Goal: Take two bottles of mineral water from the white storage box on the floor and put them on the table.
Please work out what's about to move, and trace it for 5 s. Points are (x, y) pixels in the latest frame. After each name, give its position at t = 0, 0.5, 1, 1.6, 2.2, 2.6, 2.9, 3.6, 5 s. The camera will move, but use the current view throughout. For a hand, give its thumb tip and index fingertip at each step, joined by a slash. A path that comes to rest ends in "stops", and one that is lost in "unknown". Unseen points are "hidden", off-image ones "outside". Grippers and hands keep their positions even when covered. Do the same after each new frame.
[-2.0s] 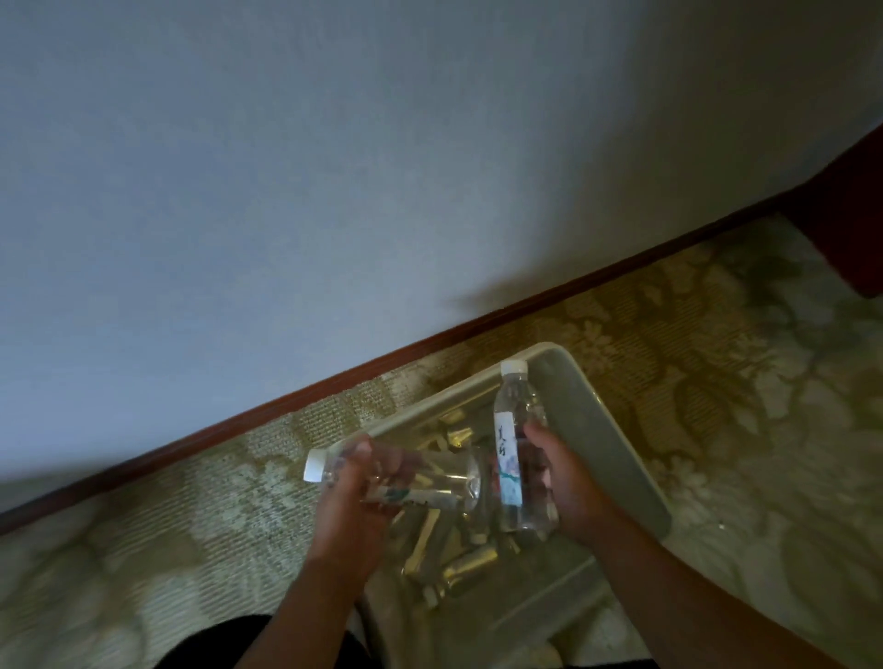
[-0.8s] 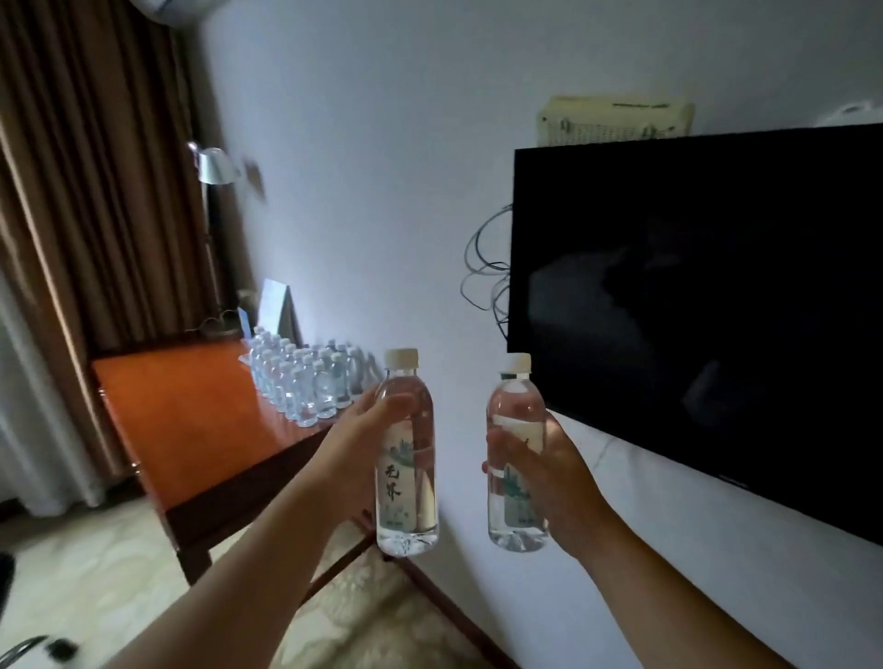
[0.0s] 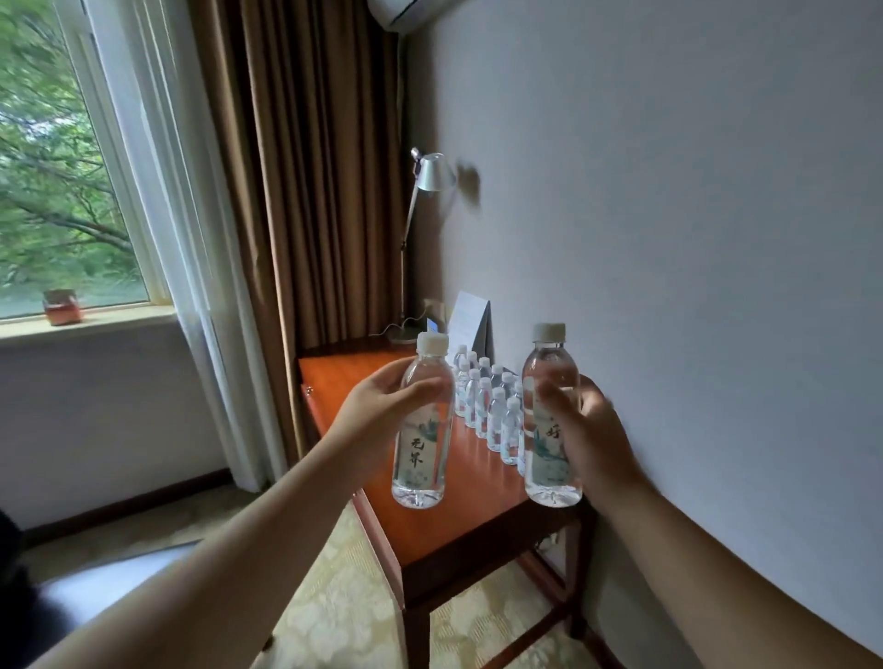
clear water bottle with white cap: (424, 425) (402, 343) (378, 333) (393, 337) (426, 351) (439, 365) (442, 366) (437, 363) hidden
clear water bottle with white cap: (550, 418) (480, 346) (423, 350) (415, 344) (444, 359) (444, 369) (445, 368) (443, 364) hidden
left hand: (449, 387)/(444, 364) (416, 318)/(415, 309) (385, 319)/(391, 314) (402, 332)/(405, 326) (432, 349)/(439, 343) (437, 365)/(452, 359) (439, 366)/(455, 358) (441, 365)/(445, 356) outside
right hand: (532, 383)/(536, 380) (471, 322)/(484, 330) (412, 334)/(435, 333) (415, 334)/(430, 326) (445, 352)/(453, 351) (449, 361)/(459, 363) (452, 362)/(459, 362) (449, 359)/(456, 357) outside

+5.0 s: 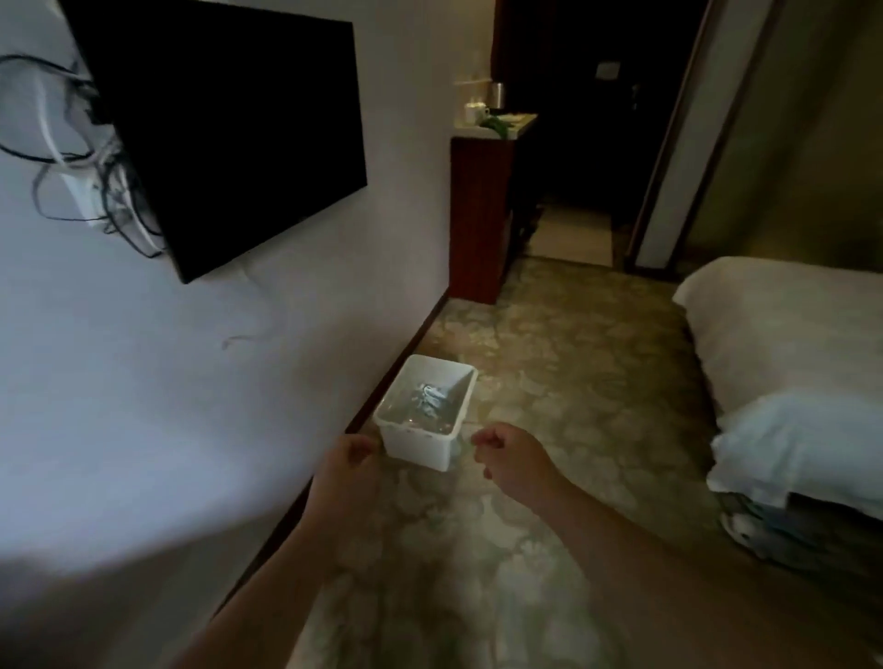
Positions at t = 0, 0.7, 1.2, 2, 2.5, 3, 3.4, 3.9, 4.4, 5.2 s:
clear water bottle with white cap: hidden hidden hidden hidden (425, 439) (428, 423) (411, 343) (415, 220) (421, 263) outside
clear water bottle with white cap: hidden hidden hidden (435, 386) (432, 397) (435, 385) (430, 326) (409, 220) (381, 230) (31, 549)
left hand: (381, 454)/(381, 449) (403, 334)/(405, 332) (403, 327)/(406, 323) (425, 407)/(428, 408) (438, 423)/(426, 431) (439, 421)/(427, 428) (411, 343)/(403, 344) (395, 194)/(382, 208) (395, 191)/(362, 221) outside
right hand: (475, 448)/(469, 444) (483, 319)/(479, 322) (466, 313)/(464, 316) (435, 391)/(437, 385) (427, 399)/(429, 399) (431, 390)/(432, 387) (426, 332)/(421, 330) (395, 225)/(375, 225) (356, 216)/(307, 234) outside

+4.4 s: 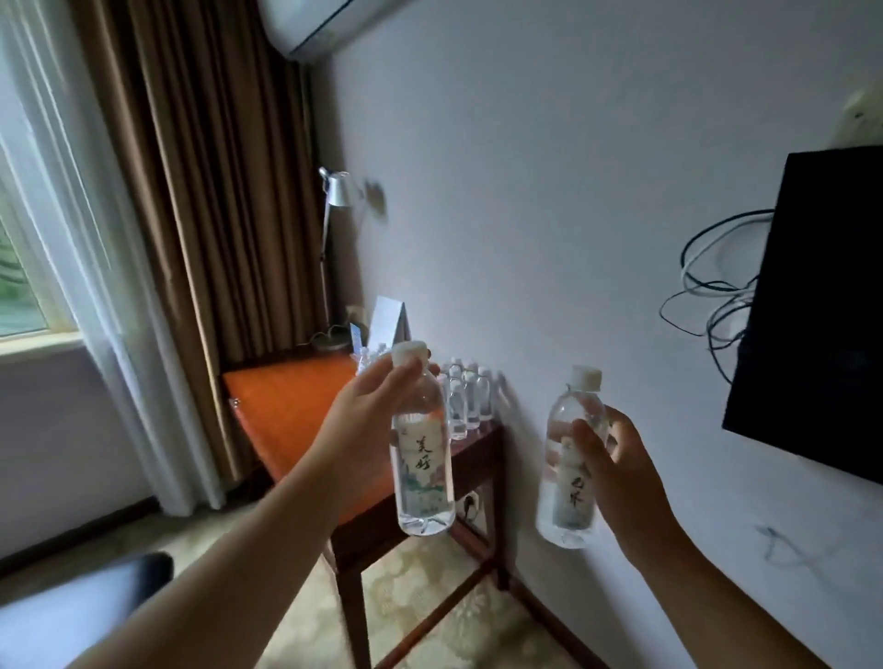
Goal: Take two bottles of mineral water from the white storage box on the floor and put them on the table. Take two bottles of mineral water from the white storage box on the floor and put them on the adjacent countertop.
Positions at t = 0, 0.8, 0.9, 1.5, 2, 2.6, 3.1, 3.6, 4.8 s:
clear water bottle with white cap: (421, 444) (351, 408) (361, 407) (408, 418) stops
clear water bottle with white cap: (573, 459) (440, 405) (437, 408) (416, 415) (417, 426) stops
left hand: (421, 363)/(434, 372) (360, 378)/(360, 367) (367, 382)/(367, 372) (397, 395)/(410, 391) (401, 395)/(414, 392) (402, 400)/(411, 394) (392, 400)/(392, 391) (477, 609)/(480, 613) outside
right hand: (567, 419)/(574, 405) (422, 393)/(446, 385) (422, 396)/(446, 391) (406, 405)/(425, 403) (409, 418)/(422, 414) (407, 419)/(428, 414) (424, 506)/(446, 494) outside outside

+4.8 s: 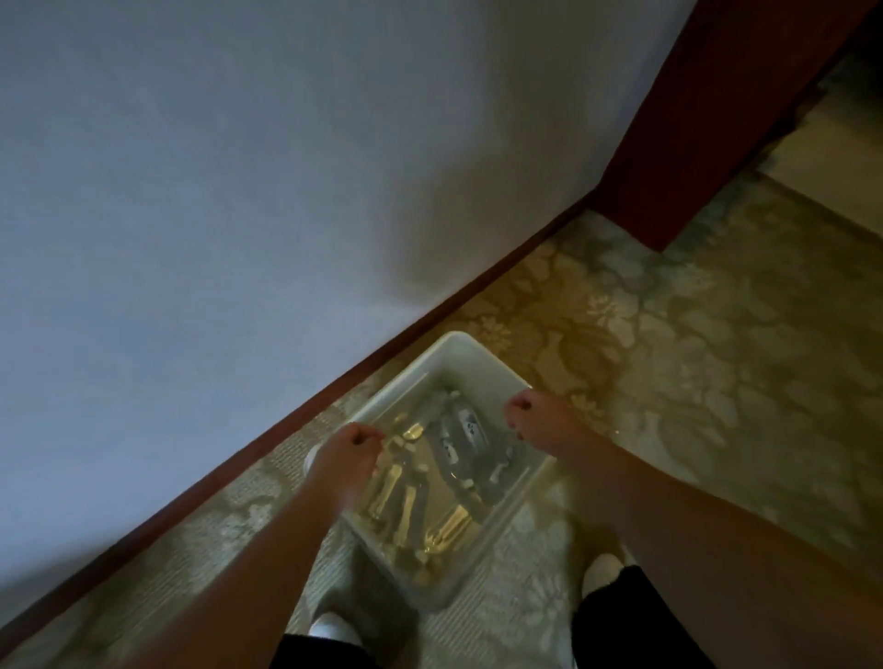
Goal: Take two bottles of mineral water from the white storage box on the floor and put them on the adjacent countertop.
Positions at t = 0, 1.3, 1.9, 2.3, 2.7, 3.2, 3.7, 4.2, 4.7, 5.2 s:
clear water bottle with white cap: (386, 486) (388, 465) (348, 397) hidden hidden hidden hidden hidden hidden hidden
clear water bottle with white cap: (451, 458) (469, 430) (582, 141) hidden hidden hidden hidden hidden hidden hidden
left hand: (372, 438)/(386, 438) (414, 462)/(378, 453) (385, 384)/(318, 353) unknown
right hand: (508, 409)/(505, 420) (469, 414)/(462, 418) (558, 146)/(495, 205) outside unknown

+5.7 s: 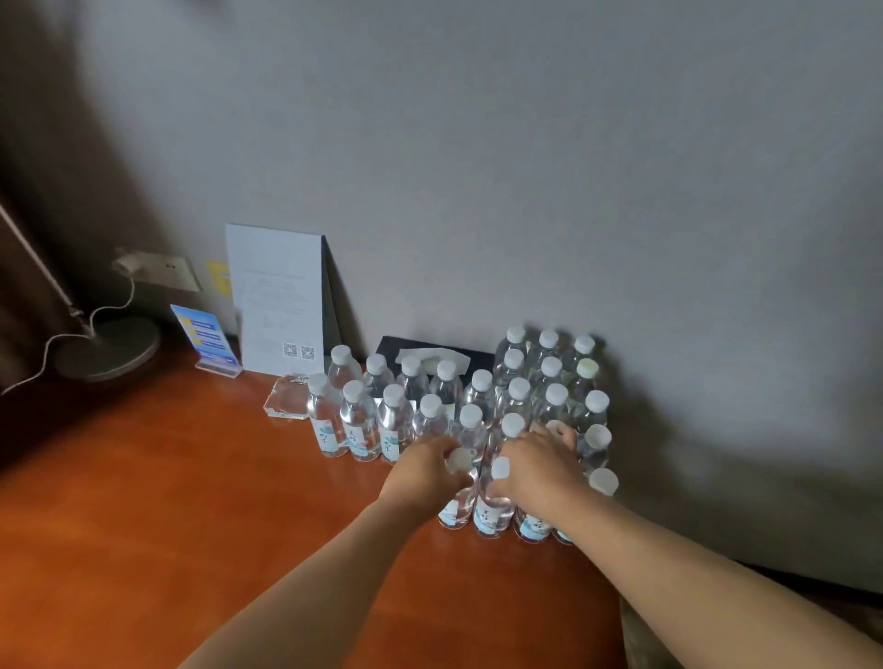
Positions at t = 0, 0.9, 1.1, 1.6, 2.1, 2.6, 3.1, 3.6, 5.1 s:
clear water bottle with white cap: (458, 490) (477, 488) (524, 486) hidden hidden hidden hidden hidden hidden
clear water bottle with white cap: (494, 497) (524, 495) (579, 515) hidden hidden hidden hidden hidden hidden
left hand: (470, 473)/(460, 455) (494, 459)/(452, 430) (608, 427)/(614, 423) outside outside outside outside outside unknown
right hand: (485, 481)/(508, 472) (507, 449)/(515, 435) (646, 441)/(638, 429) outside outside outside outside outside unknown

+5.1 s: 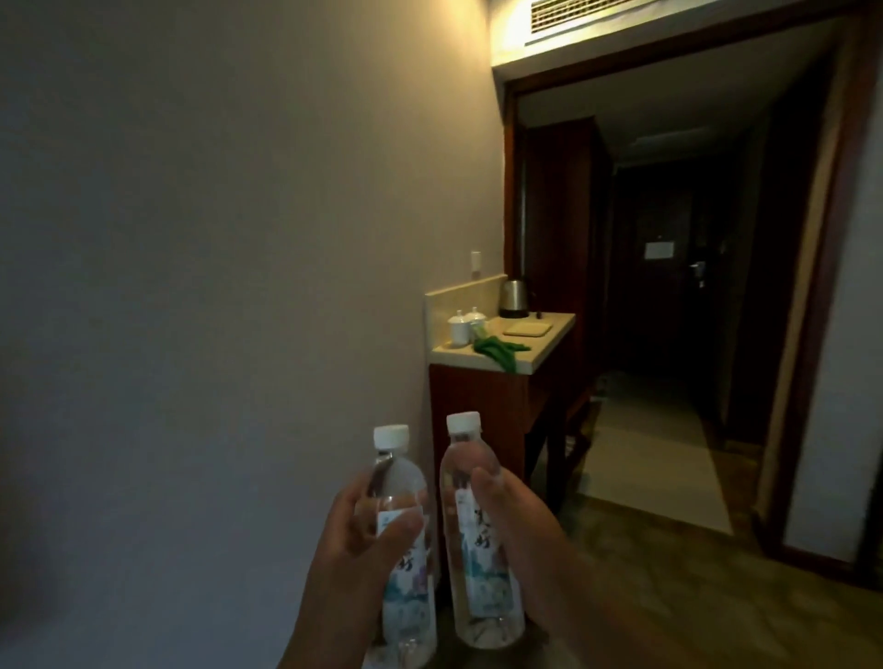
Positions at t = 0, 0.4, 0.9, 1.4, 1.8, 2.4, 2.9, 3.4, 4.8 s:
clear water bottle with white cap: (399, 552) (543, 418) (554, 320) (571, 304) (558, 299) (519, 303) (529, 301) (531, 301) (556, 294)
clear water bottle with white cap: (479, 535) (596, 409) (588, 317) (588, 303) (570, 298) (515, 309) (517, 309) (525, 308) hidden
left hand: (431, 519)/(392, 468) (559, 388)/(523, 369) (564, 300)/(539, 295) (577, 293)/(558, 288) (559, 291)/(541, 288) (512, 305)/(501, 299) (519, 311)/(511, 300) (520, 310)/(507, 300) (529, 312)/(523, 305)
right hand: (457, 467)/(447, 464) (591, 365)/(571, 371) (587, 295)/(582, 296) (587, 286)/(579, 288) (568, 286)/(561, 286) (513, 301)/(504, 300) (516, 309)/(508, 302) (524, 307)/(515, 300) (547, 279)/(547, 271)

